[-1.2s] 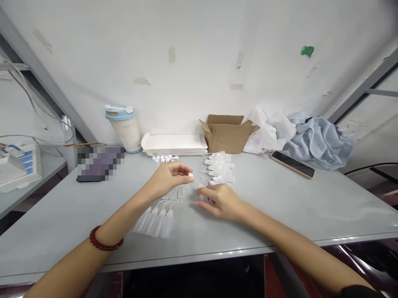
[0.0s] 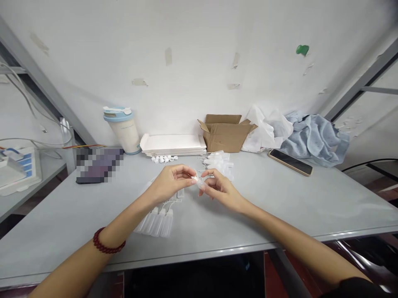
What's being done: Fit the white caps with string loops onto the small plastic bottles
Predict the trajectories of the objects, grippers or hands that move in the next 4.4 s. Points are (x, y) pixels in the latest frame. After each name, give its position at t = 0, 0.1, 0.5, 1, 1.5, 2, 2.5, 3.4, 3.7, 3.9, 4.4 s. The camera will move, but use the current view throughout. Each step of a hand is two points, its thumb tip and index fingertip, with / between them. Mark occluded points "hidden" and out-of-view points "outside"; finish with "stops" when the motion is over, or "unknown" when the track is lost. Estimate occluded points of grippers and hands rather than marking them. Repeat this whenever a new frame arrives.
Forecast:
small translucent plastic bottle: (203, 185) (203, 185) (204, 186) (205, 186) (207, 189) (207, 187) (207, 181) stops
white cap with string loop: (195, 179) (195, 179) (196, 181) (197, 183) (198, 187) (198, 186) (197, 180) (196, 179) (199, 181) stops
left hand: (198, 180)/(196, 177) (198, 180)/(196, 177) (199, 180)/(198, 184) (201, 188)/(201, 185) (203, 187)/(200, 195) (203, 190)/(203, 187) (200, 180)/(198, 184) (201, 175)/(198, 192) (202, 182)/(198, 193) (202, 184)/(198, 191) (204, 181)/(201, 196)
right hand: (201, 187)/(202, 180) (201, 186)/(199, 181) (202, 186)/(199, 181) (205, 179)/(203, 179) (205, 179)/(203, 180) (204, 177)/(203, 180) (205, 184)/(201, 177) (205, 181)/(201, 176) (207, 180)/(203, 179) stops

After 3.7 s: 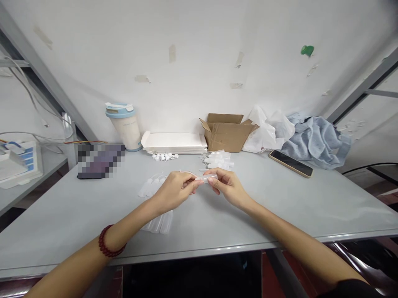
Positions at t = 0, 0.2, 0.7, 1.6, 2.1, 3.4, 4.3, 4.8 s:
white cap with string loop: (200, 180) (199, 180) (201, 179) (198, 182) (200, 182) (201, 188) (210, 174) (207, 173)
left hand: (203, 181)/(198, 192) (202, 183)/(198, 189) (205, 179)/(201, 194) (202, 185)/(198, 195) (201, 184)/(196, 188) (198, 189)/(194, 195) (166, 158)/(167, 155) (169, 159)/(169, 158)
right hand: (208, 178)/(204, 178) (209, 177)/(204, 178) (209, 178)/(204, 175) (208, 179)/(203, 176) (209, 175)/(205, 178) (205, 175)/(208, 185) (214, 171)/(214, 169) (211, 173)/(211, 172)

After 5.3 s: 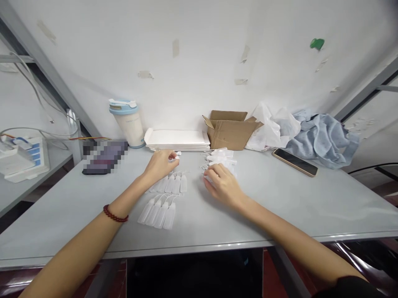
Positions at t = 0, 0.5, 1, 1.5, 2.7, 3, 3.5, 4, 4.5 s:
small translucent plastic bottle: (183, 184) (182, 185) (192, 183) (204, 171) (201, 174) (199, 175) (203, 174) stops
white cap with string loop: (177, 157) (180, 159) (183, 161) (191, 166) (194, 171) (193, 171) (196, 172) stops
left hand: (177, 159)/(177, 160) (182, 160)/(182, 159) (184, 163)/(184, 162) (195, 169)/(192, 169) (195, 173)/(197, 173) (197, 169)/(194, 178) (198, 173)/(199, 174) stops
right hand: (205, 177)/(204, 178) (186, 188)/(182, 184) (190, 189)/(190, 189) (202, 179)/(200, 179) (201, 182)/(206, 181) (202, 181)/(206, 179) (205, 174)/(209, 174) (205, 173)/(209, 173) (205, 170)/(208, 171)

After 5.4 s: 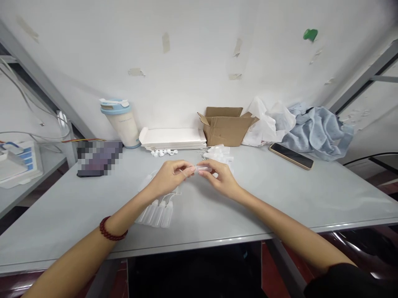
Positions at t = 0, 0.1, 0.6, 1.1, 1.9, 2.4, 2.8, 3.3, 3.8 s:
small translucent plastic bottle: (202, 170) (202, 170) (204, 170) (205, 171) (205, 172) (205, 171) (204, 172) (208, 165) (223, 147)
white cap with string loop: (195, 170) (194, 170) (195, 170) (196, 170) (197, 174) (197, 172) (196, 175) (200, 165) (216, 145)
left hand: (196, 168)/(195, 174) (196, 167)/(193, 177) (198, 173)/(195, 180) (198, 170)/(196, 176) (199, 178)/(197, 182) (200, 174)/(197, 185) (199, 178)/(194, 185) (187, 169)/(189, 169) (170, 157)/(177, 152)
right hand: (199, 171)/(196, 167) (200, 172)/(196, 167) (201, 171)/(199, 171) (200, 172)/(197, 169) (202, 166)/(207, 175) (201, 169)/(200, 172) (201, 169)/(200, 173) (205, 161)/(205, 163) (221, 146)/(217, 142)

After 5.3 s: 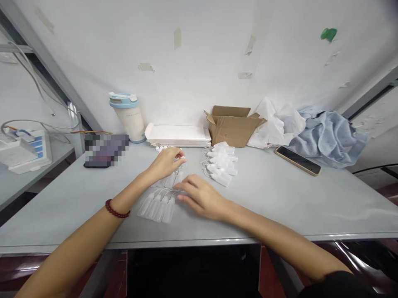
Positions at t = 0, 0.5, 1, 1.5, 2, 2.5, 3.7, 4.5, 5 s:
small translucent plastic bottle: (178, 178) (178, 180) (183, 175) (198, 164) (196, 166) (196, 166) (201, 164) (199, 166) (198, 167)
white cap with string loop: (183, 158) (182, 155) (183, 157) (192, 162) (190, 159) (189, 160) (193, 162) stops
left hand: (186, 159)/(184, 159) (185, 156)/(183, 156) (185, 156)/(184, 156) (196, 164)/(194, 163) (195, 161)/(195, 157) (193, 162)/(194, 159) (199, 166)/(193, 162) (197, 166)/(195, 165) (196, 161)/(197, 165)
right hand: (178, 199)/(172, 190) (172, 191)/(178, 172) (178, 185)/(181, 167) (197, 170)/(194, 147) (194, 173)/(193, 148) (194, 173)/(193, 150) (203, 164)/(194, 160) (198, 169)/(193, 160) (197, 170)/(194, 160)

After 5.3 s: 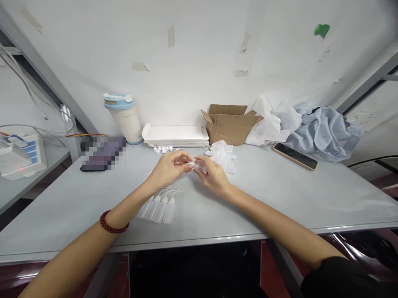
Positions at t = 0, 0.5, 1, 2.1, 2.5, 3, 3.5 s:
left hand: (196, 166)/(192, 163) (194, 160)/(191, 161) (195, 165)/(196, 168) (194, 159)/(192, 167) (194, 162)/(194, 167) (195, 161)/(194, 169) (196, 162)/(192, 172)
right hand: (196, 169)/(193, 159) (197, 166)/(195, 155) (197, 167)/(194, 157) (197, 166)/(196, 160) (198, 164)/(197, 162) (197, 164)/(196, 161) (198, 161)/(197, 166)

